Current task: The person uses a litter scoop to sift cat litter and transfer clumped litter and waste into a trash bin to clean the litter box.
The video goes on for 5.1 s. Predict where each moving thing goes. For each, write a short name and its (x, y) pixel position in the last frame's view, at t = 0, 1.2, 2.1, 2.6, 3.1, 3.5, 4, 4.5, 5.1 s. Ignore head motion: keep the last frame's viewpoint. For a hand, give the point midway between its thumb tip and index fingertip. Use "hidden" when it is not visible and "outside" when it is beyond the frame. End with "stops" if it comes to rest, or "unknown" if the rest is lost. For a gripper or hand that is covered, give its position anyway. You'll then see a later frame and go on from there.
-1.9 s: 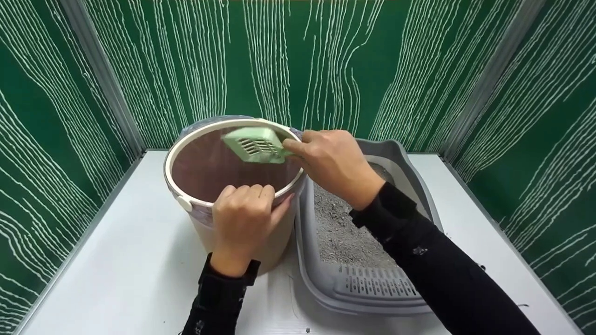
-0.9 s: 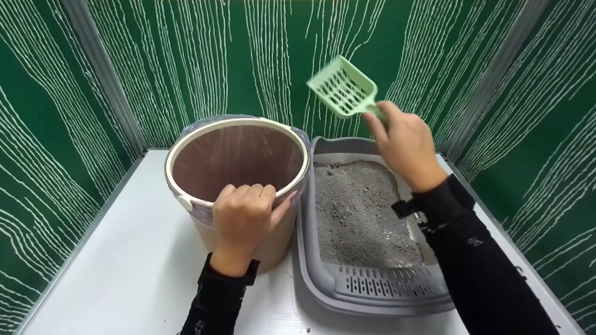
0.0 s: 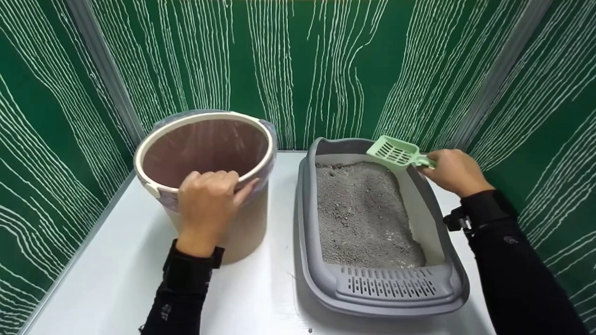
green litter scoop: (398, 154) (392, 162) (402, 169) (410, 180) (423, 161) (419, 163) (421, 166) (427, 180) (428, 198)
tan trash bin with liner: (209, 184) (195, 184) stops
gray litter box: (374, 225) (374, 225) (362, 223) (358, 224) (355, 222) (356, 221) (357, 218) (358, 212) (359, 217)
left hand: (254, 185) (350, 276) (309, 253) (282, 229) (315, 245) (360, 294) (351, 282) (312, 258) (291, 249)
right hand: (434, 166) (434, 173) (444, 187) (444, 209) (456, 192) (461, 181) (462, 187) (466, 210) (465, 233)

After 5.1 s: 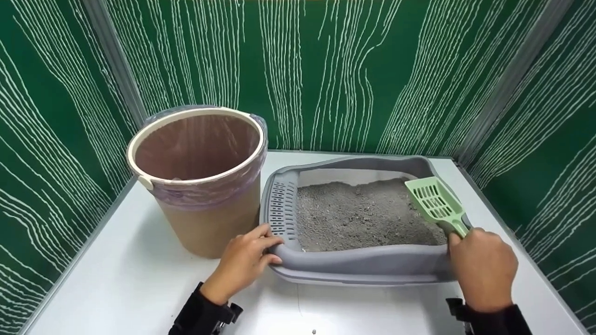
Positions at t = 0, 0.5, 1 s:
left hand: (296, 250) (291, 236) (246, 175)

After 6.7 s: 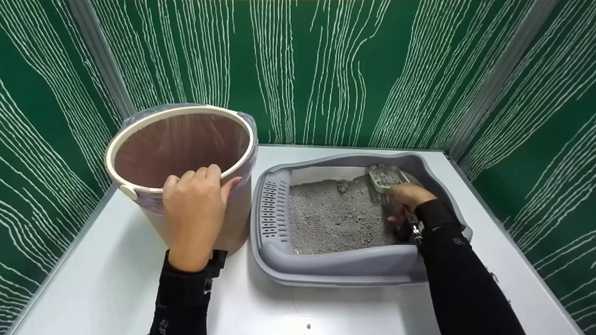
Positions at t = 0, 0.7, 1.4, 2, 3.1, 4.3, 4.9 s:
green litter scoop: (387, 179) (357, 186) (352, 181) (356, 179) (351, 187) (342, 166) (249, 106)
right hand: (406, 207) (387, 203) (380, 200) (382, 197) (383, 204) (372, 180) (288, 128)

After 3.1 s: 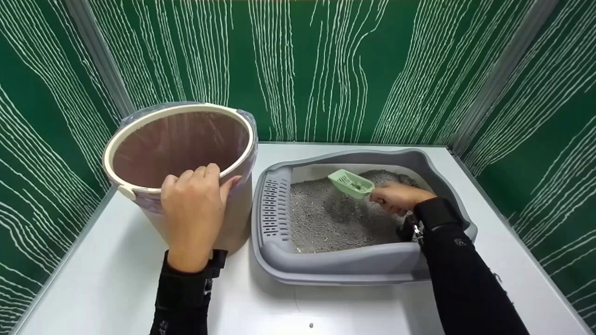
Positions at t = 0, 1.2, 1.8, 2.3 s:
green litter scoop: (353, 184) (344, 164) (248, 103) (207, 131)
right hand: (385, 201) (375, 177) (288, 125) (265, 131)

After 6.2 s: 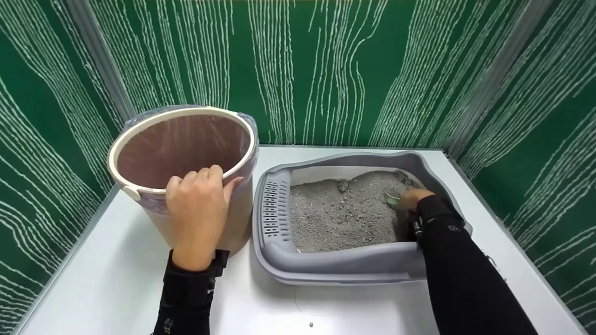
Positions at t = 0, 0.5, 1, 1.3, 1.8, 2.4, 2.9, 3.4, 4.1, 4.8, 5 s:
green litter scoop: (392, 198) (390, 193) (388, 188) (386, 185) (383, 182) (360, 188) (355, 181) (355, 180) (355, 180) (352, 191) (352, 191)

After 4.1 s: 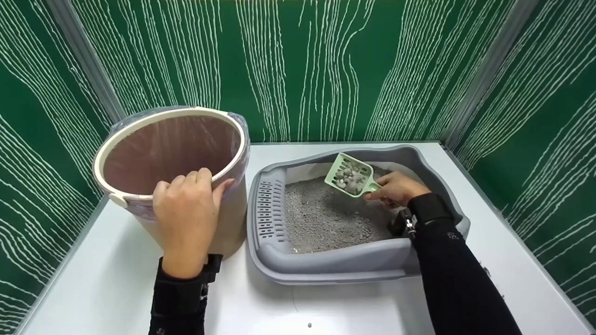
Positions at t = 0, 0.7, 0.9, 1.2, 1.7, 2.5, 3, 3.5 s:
green litter scoop: (351, 176) (348, 188) (348, 188) (350, 185) (348, 183) (344, 159) (277, 112) (216, 128)
right hand: (378, 196) (379, 204) (375, 203) (375, 200) (373, 199) (376, 169) (318, 123) (255, 133)

